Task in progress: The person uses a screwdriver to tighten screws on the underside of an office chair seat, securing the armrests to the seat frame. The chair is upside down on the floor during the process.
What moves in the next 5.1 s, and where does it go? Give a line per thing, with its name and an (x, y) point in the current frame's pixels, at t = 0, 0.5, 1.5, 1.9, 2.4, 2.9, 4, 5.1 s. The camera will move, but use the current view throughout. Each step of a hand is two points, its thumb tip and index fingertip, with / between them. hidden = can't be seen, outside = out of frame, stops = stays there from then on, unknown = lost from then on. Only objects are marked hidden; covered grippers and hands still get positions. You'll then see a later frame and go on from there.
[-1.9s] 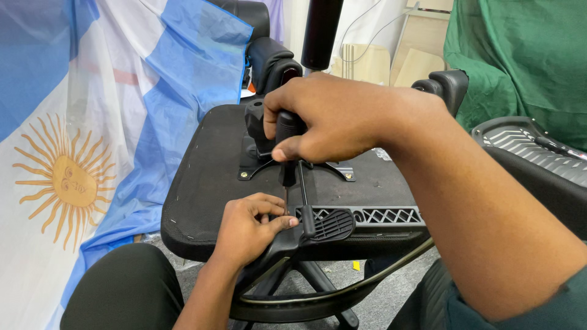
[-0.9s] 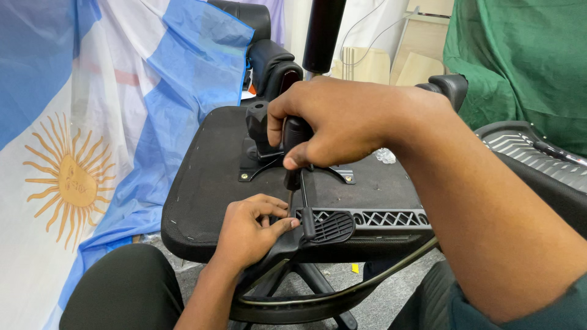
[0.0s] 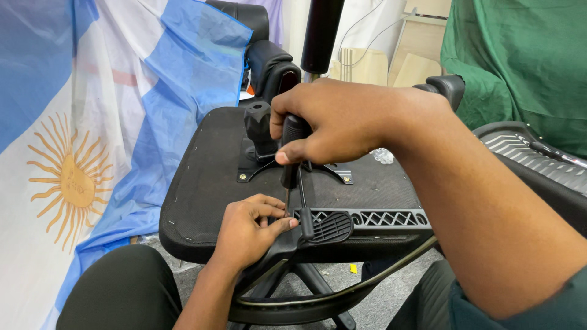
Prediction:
right hand: (287, 162)/(289, 137) (283, 174)/(269, 142) (281, 164)/(280, 137) (287, 167)/(276, 146) (278, 172)/(269, 139) (294, 170)/(275, 151) (292, 171)/(277, 154) (284, 157)/(289, 137)

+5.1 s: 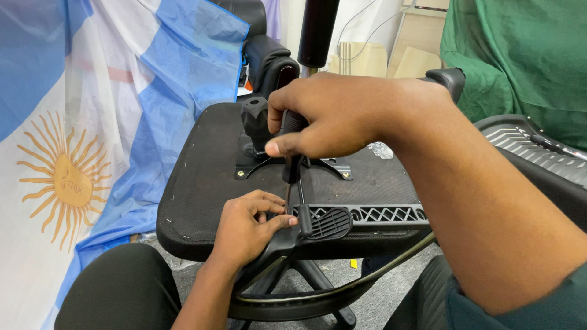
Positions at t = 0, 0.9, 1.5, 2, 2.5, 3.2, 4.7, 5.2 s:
right hand: (283, 153)/(288, 133) (279, 165)/(280, 139) (284, 168)/(262, 138) (282, 165)/(277, 143) (289, 164)/(267, 139) (269, 146)/(277, 129) (297, 165)/(277, 146) (276, 163)/(273, 132)

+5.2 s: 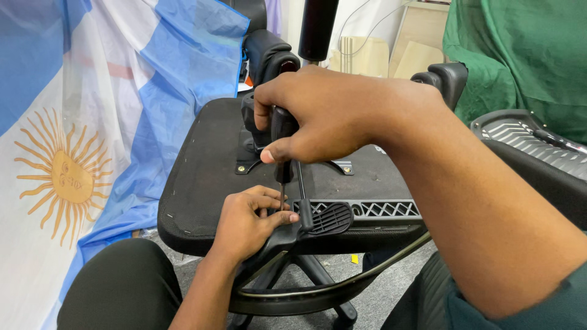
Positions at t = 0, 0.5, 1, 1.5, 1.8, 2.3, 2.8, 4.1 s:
black-handled screwdriver: (283, 165) (287, 162) (287, 160) (290, 160) (292, 162) (289, 169) (305, 169) (386, 160)
left hand: (296, 220)/(286, 206) (297, 222)/(284, 205) (292, 215)/(288, 203) (292, 216)/(286, 207) (289, 215)/(284, 204) (288, 216)/(284, 208) (290, 217)/(287, 206) (285, 213)/(270, 202)
right hand: (275, 159)/(272, 127) (290, 162)/(273, 147) (276, 149)/(276, 124) (295, 159)/(273, 144) (299, 161)/(280, 146) (291, 169)/(286, 140) (292, 166)/(290, 137) (408, 164)/(414, 153)

